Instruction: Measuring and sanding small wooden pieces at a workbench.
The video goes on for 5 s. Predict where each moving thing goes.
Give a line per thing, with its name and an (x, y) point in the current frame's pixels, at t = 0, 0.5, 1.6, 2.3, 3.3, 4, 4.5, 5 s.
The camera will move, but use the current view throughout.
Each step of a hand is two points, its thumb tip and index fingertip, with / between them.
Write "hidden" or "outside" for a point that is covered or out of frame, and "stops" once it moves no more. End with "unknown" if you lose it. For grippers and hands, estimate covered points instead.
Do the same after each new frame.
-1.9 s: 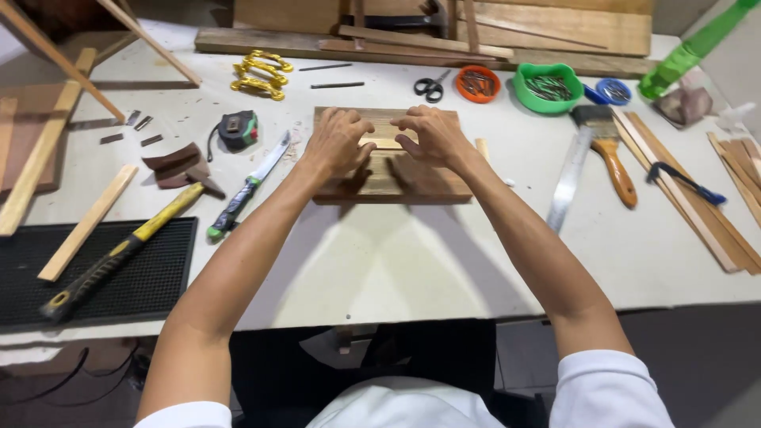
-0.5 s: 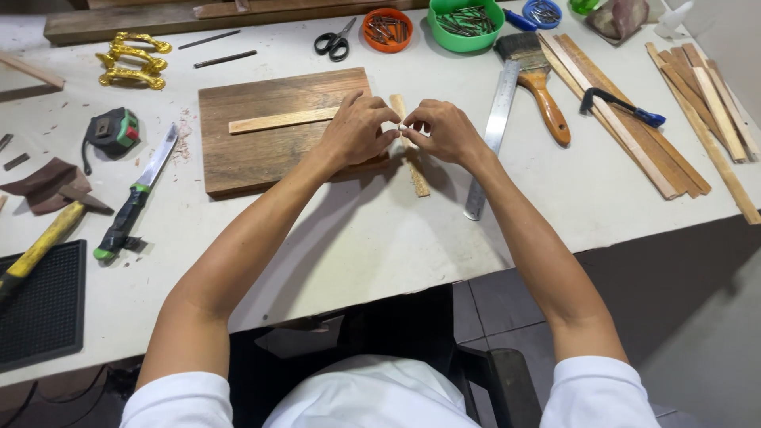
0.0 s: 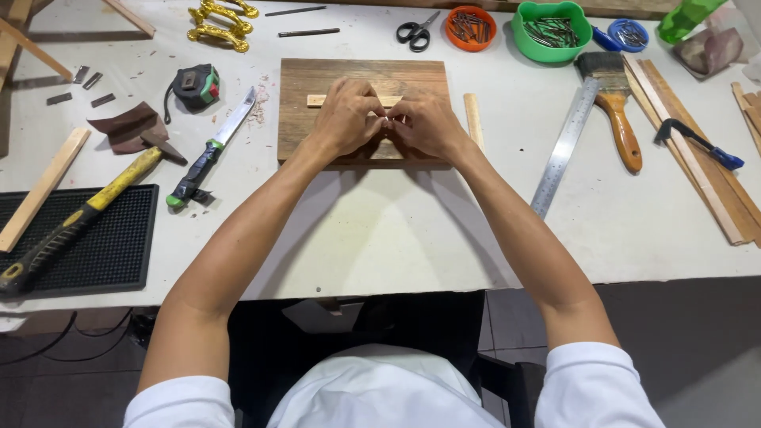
steel ruler: (565, 145) (565, 145) (565, 145) (554, 159) (431, 146) (352, 179) (364, 176) (366, 166)
small white chalk piece: (386, 115) (369, 120) (348, 129) (348, 129) hidden (375, 137) (383, 109) (374, 109)
left hand: (383, 120)/(377, 118) (367, 122)/(360, 121) (532, 138)/(532, 111) (564, 131)/(558, 119) (431, 96)/(430, 88) (350, 129)/(342, 101) (358, 122)/(354, 108) (360, 117)/(351, 109)
right hand: (388, 125)/(389, 116) (373, 126)/(378, 124) (565, 150)/(572, 125) (573, 125)/(575, 118) (440, 95)/(437, 85) (379, 138)/(379, 131) (383, 108)/(379, 102) (375, 109)/(376, 105)

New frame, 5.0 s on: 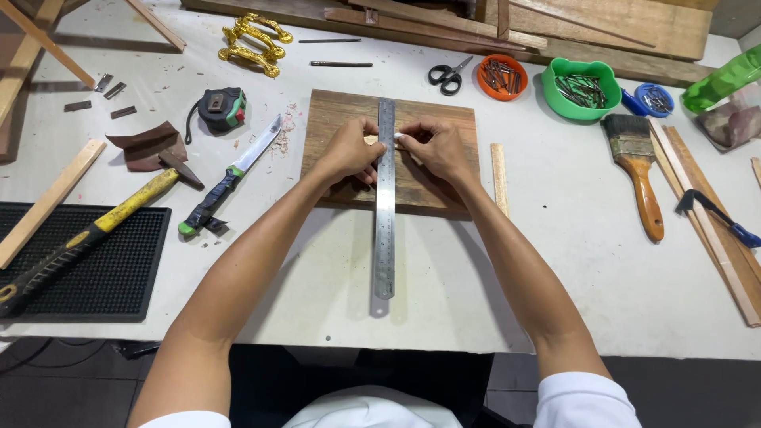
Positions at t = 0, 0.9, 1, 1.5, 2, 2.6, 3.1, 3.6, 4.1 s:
steel ruler: (385, 196) (386, 194) (385, 195) (384, 196) (381, 197) (293, 209) (296, 210) (300, 199) (300, 199)
small white chalk piece: (398, 138) (400, 135) (400, 135) (397, 143) (397, 158) (392, 161) stops
short light wooden strip: (376, 140) (376, 140) (376, 140) (376, 140) (376, 140) (376, 140) (376, 140) (392, 136) (401, 107)
left hand: (385, 146)/(376, 136) (384, 147)/(376, 135) (384, 148)/(376, 136) (384, 147)/(374, 136) (381, 147)/(375, 131) (302, 141)/(303, 129) (313, 145)/(301, 125) (374, 139)/(363, 133) (381, 109)/(377, 104)
right hand: (400, 139)/(401, 135) (404, 133)/(405, 131) (403, 135)/(403, 133) (403, 148)/(404, 145) (403, 162)/(399, 153) (315, 188)/(309, 145) (326, 179)/(325, 145) (423, 142)/(419, 133) (427, 117)/(425, 110)

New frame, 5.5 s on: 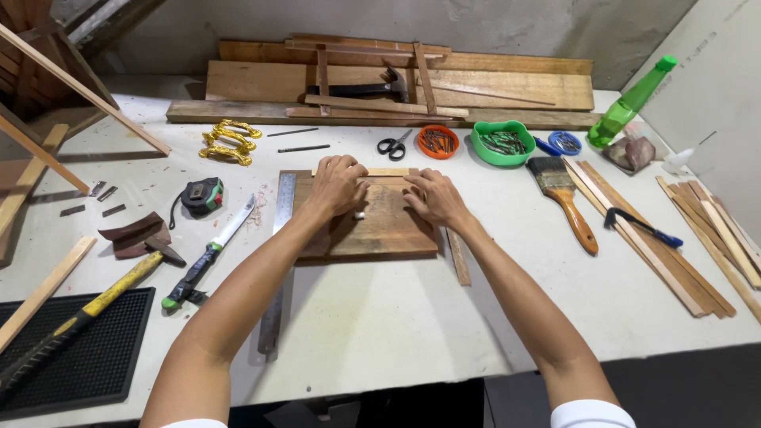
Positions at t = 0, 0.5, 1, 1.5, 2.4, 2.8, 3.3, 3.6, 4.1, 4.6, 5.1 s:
steel ruler: (276, 264) (276, 264) (276, 264) (276, 264) (276, 264) (276, 264) (276, 264) (276, 264) (276, 264) (265, 255) (256, 256)
short light wooden strip: (455, 241) (455, 241) (457, 231) (452, 206) (358, 190) (365, 196) (369, 191) (369, 190) (351, 194) (370, 193) (370, 193)
left hand: (367, 185)/(364, 175) (437, 222)/(435, 210) (436, 224)/(438, 224) (438, 207)/(449, 191) (339, 187)/(340, 185) (344, 193)/(348, 193) (345, 196)/(354, 195) (347, 194)/(353, 195) (326, 199)/(325, 190) (287, 238)/(265, 217) (278, 235)/(269, 219)
right hand: (405, 197)/(407, 179) (462, 228)/(460, 211) (448, 232)/(452, 221) (459, 216)/(455, 209) (377, 192)/(384, 190) (385, 191)/(388, 186) (389, 193)/(395, 192) (387, 193)/(402, 194) (369, 194)/(377, 188) (291, 217)/(286, 207) (290, 218)/(278, 203)

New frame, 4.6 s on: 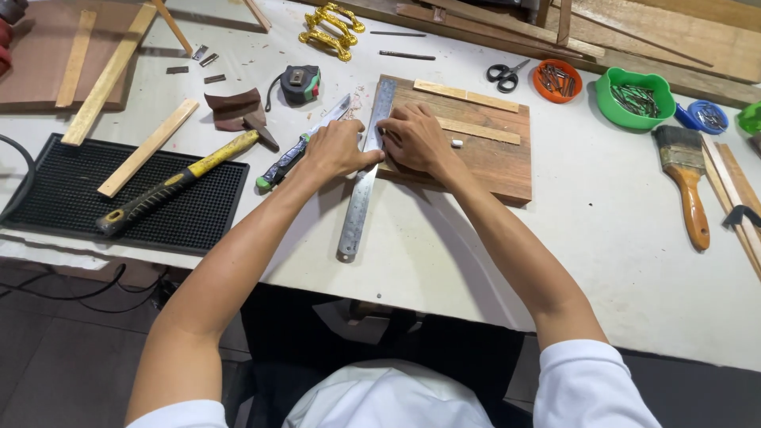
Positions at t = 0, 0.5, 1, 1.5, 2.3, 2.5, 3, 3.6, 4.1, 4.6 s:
steel ruler: (367, 170) (356, 169) (392, 136) (436, 122) (446, 112) stops
small white chalk piece: (457, 144) (457, 144) (457, 144) (457, 144) (457, 144) (457, 144) (457, 144) (457, 144) (490, 122) (483, 123)
left hand: (379, 159)/(359, 132) (370, 153)/(362, 135) (406, 132)/(417, 113) (438, 135)/(452, 115) (446, 130)/(455, 109) (445, 126)/(456, 110) (433, 116)/(435, 105) (430, 117)/(430, 107) stops
right hand: (385, 138)/(382, 126) (383, 138)/(375, 120) (444, 121)/(438, 97) (500, 139)/(506, 115) (525, 129)/(522, 125) (524, 129)/(521, 125) (532, 130)/(531, 129) (489, 133)/(487, 128) (487, 124)/(482, 120) (485, 127)/(480, 120)

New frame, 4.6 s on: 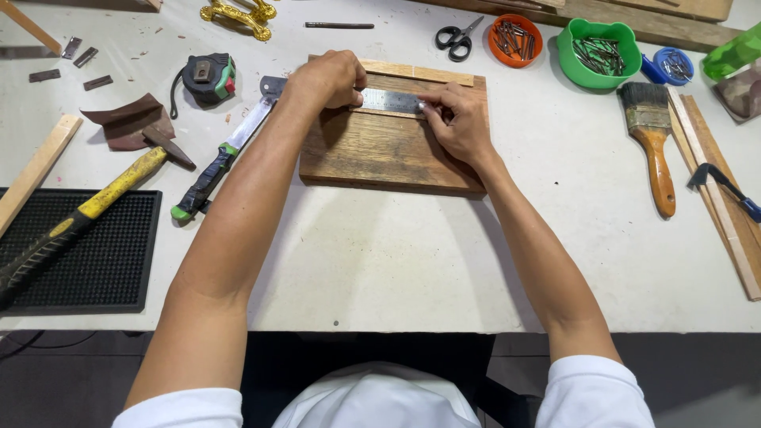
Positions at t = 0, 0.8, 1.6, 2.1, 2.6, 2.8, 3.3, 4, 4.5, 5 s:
steel ruler: (375, 99) (373, 99) (370, 99) (368, 79) (420, 96) (475, 136) (537, 183) (536, 187) (549, 171) (549, 171)
small white chalk piece: (422, 106) (422, 108) (408, 122) (410, 122) (411, 133) stops
left hand: (363, 104)/(361, 87) (361, 105)/(360, 89) (359, 93)/(364, 89) (344, 73)/(350, 74) (393, 106)/(391, 107) (460, 156)/(460, 150) (542, 191)/(538, 169) (543, 204)/(534, 171) (479, 148)/(474, 142) (398, 115)/(395, 111)
right hand: (426, 108)/(420, 100) (427, 109)/(425, 103) (409, 128)/(409, 120) (410, 126)/(413, 118) (451, 120)/(455, 97) (502, 134)/(513, 109) (556, 163)/(566, 137) (547, 169)/(554, 151) (487, 145)/(490, 128) (414, 131)/(415, 120)

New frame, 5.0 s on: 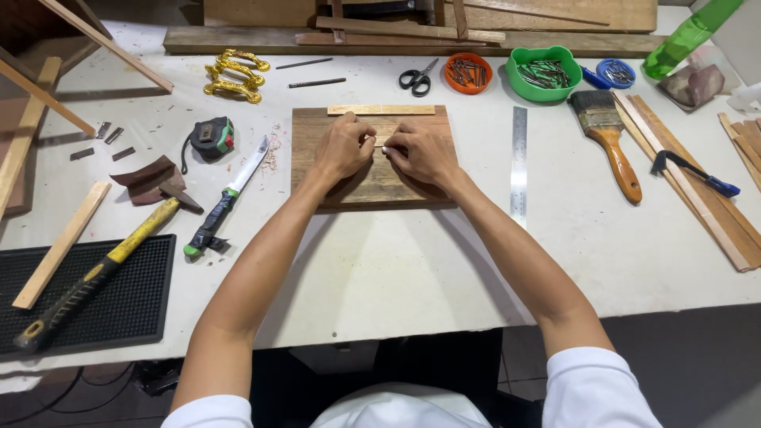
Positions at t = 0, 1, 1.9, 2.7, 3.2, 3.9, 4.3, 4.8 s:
small white chalk piece: (385, 150) (384, 142) (382, 143) (381, 135) (382, 141) (387, 138) (450, 148) hidden
left hand: (373, 140)/(370, 137) (373, 145)/(371, 142) (370, 145)/(370, 140) (371, 146)/(374, 140) (371, 145)/(374, 141) (385, 144)/(378, 132) (449, 155)/(446, 143) (479, 182)/(476, 173)
right hand: (388, 151)/(388, 142) (388, 142)/(386, 139) (390, 143)/(386, 138) (386, 138)/(386, 133) (389, 142)/(387, 138) (393, 137)/(393, 134) (453, 150)/(455, 149) (481, 179)/(485, 175)

